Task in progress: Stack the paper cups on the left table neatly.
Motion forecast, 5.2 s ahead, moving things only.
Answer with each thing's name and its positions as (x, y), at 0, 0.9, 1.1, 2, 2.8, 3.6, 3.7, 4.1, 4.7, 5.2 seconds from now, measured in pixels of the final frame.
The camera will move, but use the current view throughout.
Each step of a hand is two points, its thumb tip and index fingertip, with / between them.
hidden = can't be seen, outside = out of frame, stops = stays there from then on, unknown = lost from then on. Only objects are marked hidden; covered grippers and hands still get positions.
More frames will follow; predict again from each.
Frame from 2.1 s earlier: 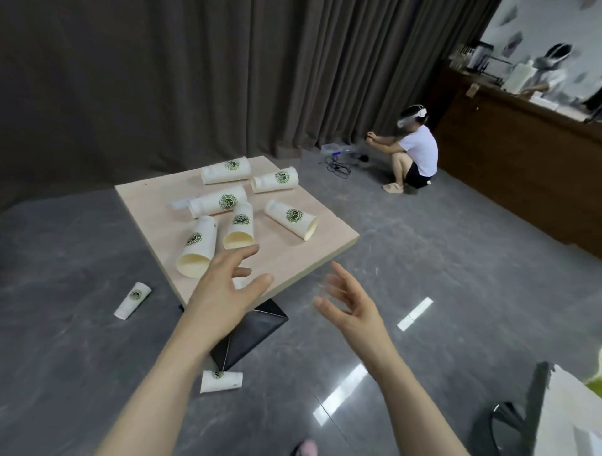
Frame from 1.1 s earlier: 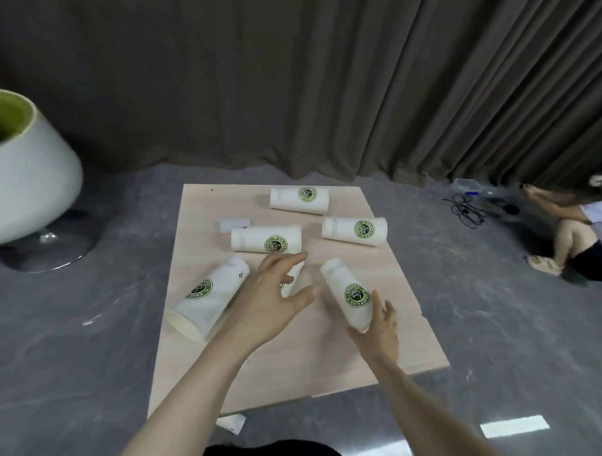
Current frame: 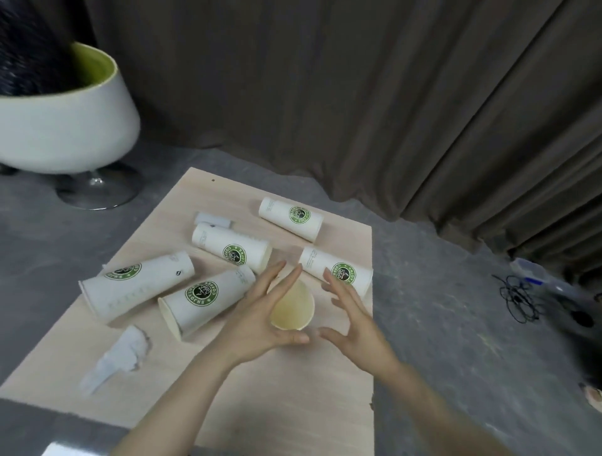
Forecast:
white paper cup with green logo: (292, 307) (291, 311) (291, 311) (283, 331) (147, 414) (197, 346) (204, 340) (205, 347) (206, 354) (213, 345)
white paper cup with green logo: (337, 271) (352, 270) (371, 245) (285, 320) (139, 362) (194, 311) (204, 309) (204, 320) hidden hidden
white paper cup with green logo: (205, 298) (205, 298) (205, 298) (205, 298) (218, 287) (264, 210) (260, 211) (231, 240) (207, 307) (215, 307)
left hand: (313, 339)/(302, 264) (309, 337)/(291, 269) (313, 341)/(286, 265) (303, 351)/(274, 276) (166, 390)/(111, 319) (222, 339)/(164, 272) (229, 337)/(175, 270) (224, 339)/(171, 276) (222, 329)/(174, 266) (231, 327)/(191, 264)
right hand: (311, 329)/(326, 271) (363, 288)/(381, 246) (393, 257)/(399, 206) (287, 353)/(288, 282) (173, 329)/(146, 296) (246, 233)/(275, 162) (250, 232)/(275, 159) (226, 266)/(235, 184) (213, 340)/(204, 274) (238, 266)/(247, 225)

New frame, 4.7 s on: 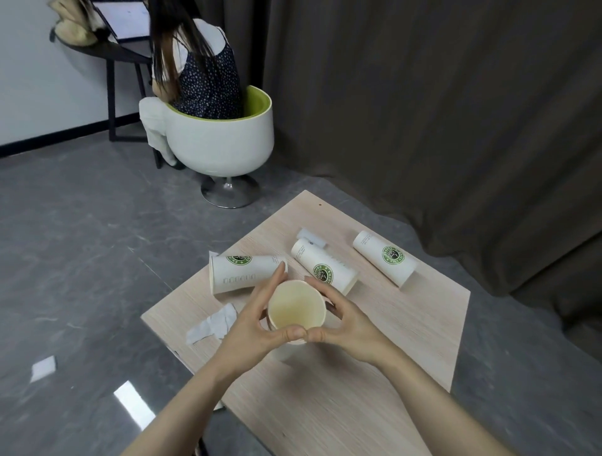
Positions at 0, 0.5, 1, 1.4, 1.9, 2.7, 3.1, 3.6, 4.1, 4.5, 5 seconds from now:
white paper cup with green logo: (290, 346) (296, 341) (293, 344) (294, 348) (287, 352) (267, 342) (158, 326) (84, 319) (137, 298) (270, 306) (307, 314)
white paper cup with green logo: hidden hidden hidden hidden hidden (271, 312) (164, 280) (93, 276) (148, 260) (281, 277) (317, 294)
white paper cup with green logo: (297, 308) (303, 311) (302, 313) (302, 311) (295, 329) (280, 308) (177, 275) (108, 274) (160, 260) (287, 276) (318, 293)
white paper cup with green logo: (325, 267) (325, 267) (326, 267) (364, 247) (320, 292) (286, 282) (161, 249) (86, 247) (144, 231) (284, 254) (319, 282)
white paper cup with green logo: (246, 272) (246, 272) (246, 272) (246, 272) (246, 272) (246, 272) (241, 272) (235, 271) (238, 229) (332, 181) (338, 250)
left hand: (309, 329)/(285, 265) (314, 332)/(297, 268) (313, 333)/(295, 272) (314, 338)/(295, 273) (308, 345)/(290, 276) (308, 326)/(279, 248) (195, 283)/(162, 225) (123, 275)/(79, 225) (175, 263)/(137, 209) (305, 288)/(271, 220) (334, 307)/(303, 235)
right hand: (299, 336)/(303, 279) (326, 285)/(342, 250) (339, 297)/(347, 262) (388, 251)/(404, 215) (325, 298)/(324, 226) (275, 311)/(278, 253) (182, 261)/(175, 216) (213, 293)/(193, 253) (213, 237)/(209, 188) (329, 176)/(350, 122) (335, 262)/(354, 211)

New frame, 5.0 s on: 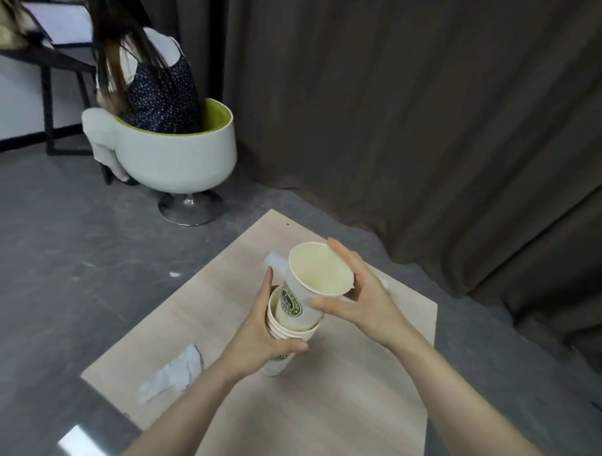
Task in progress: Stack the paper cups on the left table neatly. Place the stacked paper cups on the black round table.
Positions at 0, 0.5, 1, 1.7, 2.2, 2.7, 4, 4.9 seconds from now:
white paper cup with green logo: (280, 359) (288, 350) (284, 311) (284, 316) (280, 345) (276, 350) (274, 358) hidden
white paper cup with green logo: (290, 335) hidden hidden hidden hidden hidden (281, 323) hidden
white paper cup with green logo: (292, 330) hidden hidden hidden hidden hidden (282, 315) hidden
white paper cup with green logo: (292, 324) hidden hidden hidden hidden hidden (284, 308) hidden
white paper cup with green logo: (310, 284) (301, 308) (291, 284) (291, 286) (294, 301) (290, 317) (288, 299) hidden
white paper cup with green logo: (381, 282) (381, 282) (381, 282) (351, 281) (359, 234) (322, 272) (286, 289) hidden
left hand: (309, 349)/(272, 268) (319, 336)/(285, 256) (305, 303)/(287, 248) (304, 304)/(286, 248) (308, 328)/(274, 253) (303, 330)/(270, 258) (296, 323)/(264, 254) unknown
right hand: (308, 303)/(325, 243) (330, 315)/(329, 270) (359, 299)/(377, 268) (358, 305)/(377, 276) (394, 234)/(400, 176) (329, 270)/(325, 214) (292, 334)/(304, 265) unknown

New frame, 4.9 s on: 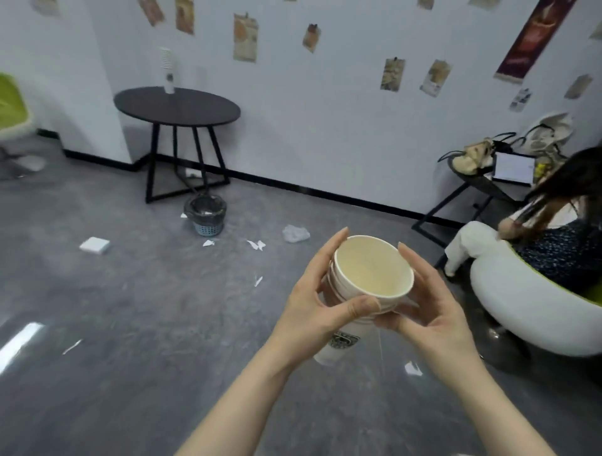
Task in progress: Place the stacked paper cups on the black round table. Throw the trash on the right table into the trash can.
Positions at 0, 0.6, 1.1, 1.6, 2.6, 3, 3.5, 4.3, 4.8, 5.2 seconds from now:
white paper cup with green logo: (342, 340) (236, 215) (192, 151) (141, 105) (122, 61) (135, 33) (156, 25) (158, 49) (158, 49) hidden
white paper cup with green logo: (357, 305) (231, 176) (187, 117) (132, 72) (115, 38) (131, 16) (155, 9) hidden hidden hidden
white paper cup with green logo: (361, 298) (231, 172) (187, 115) (133, 70) (115, 37) (131, 15) (155, 7) hidden hidden hidden
white paper cup with green logo: (364, 291) (232, 168) (186, 112) (133, 68) (115, 35) (132, 13) (155, 5) hidden hidden hidden
white paper cup with green logo: (367, 285) (232, 163) (186, 109) (133, 66) (116, 34) (132, 11) (155, 4) hidden hidden hidden
white paper cup with green logo: (372, 269) (234, 158) (184, 105) (136, 66) (119, 33) (134, 9) (155, 1) (159, 34) (159, 34) hidden
left hand: (382, 305)/(350, 233) (233, 156)/(211, 139) (183, 100)/(163, 89) (131, 58)/(119, 48) (111, 28)/(111, 23) (129, 9)/outside (151, 1)/outside (154, 24)/(157, 17) (152, 34)/(157, 28) (146, 39)/(154, 37)
right hand: (372, 319)/(398, 249) (239, 176)/(249, 138) (190, 122)/(189, 91) (135, 80)/(140, 56) (115, 43)/(120, 27) (129, 17)/(139, 2) (151, 10)/outside (156, 29)/(169, 21) (147, 34)/(161, 28) (144, 42)/(153, 40)

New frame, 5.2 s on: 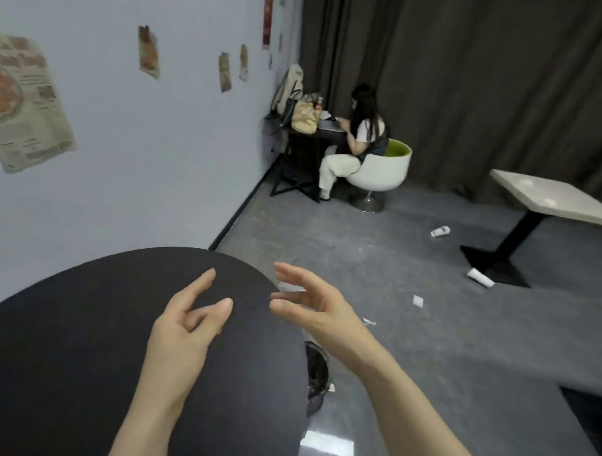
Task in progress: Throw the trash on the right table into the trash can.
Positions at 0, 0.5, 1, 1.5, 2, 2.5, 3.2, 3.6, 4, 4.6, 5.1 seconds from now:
left hand: (231, 301)/(219, 267) (496, 290)/(495, 265) outside outside outside outside outside outside outside outside outside
right hand: (272, 304)/(274, 263) (530, 302)/(536, 274) outside outside outside outside outside outside outside outside outside

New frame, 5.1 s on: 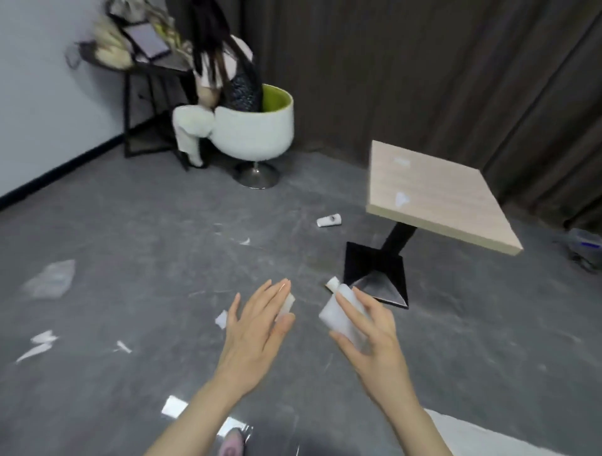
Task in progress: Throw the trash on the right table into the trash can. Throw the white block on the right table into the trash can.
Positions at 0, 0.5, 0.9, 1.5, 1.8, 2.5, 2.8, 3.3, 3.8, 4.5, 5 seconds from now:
white foam piece: (342, 315) outside outside outside outside outside outside outside hidden hidden hidden
white paper scrap: (287, 304) outside outside outside outside hidden hidden hidden hidden hidden hidden
left hand: (288, 314)/(291, 281) outside outside outside outside outside outside outside outside outside/(131, 393) outside
right hand: (332, 336)/(336, 295) outside outside outside outside outside outside outside outside outside outside

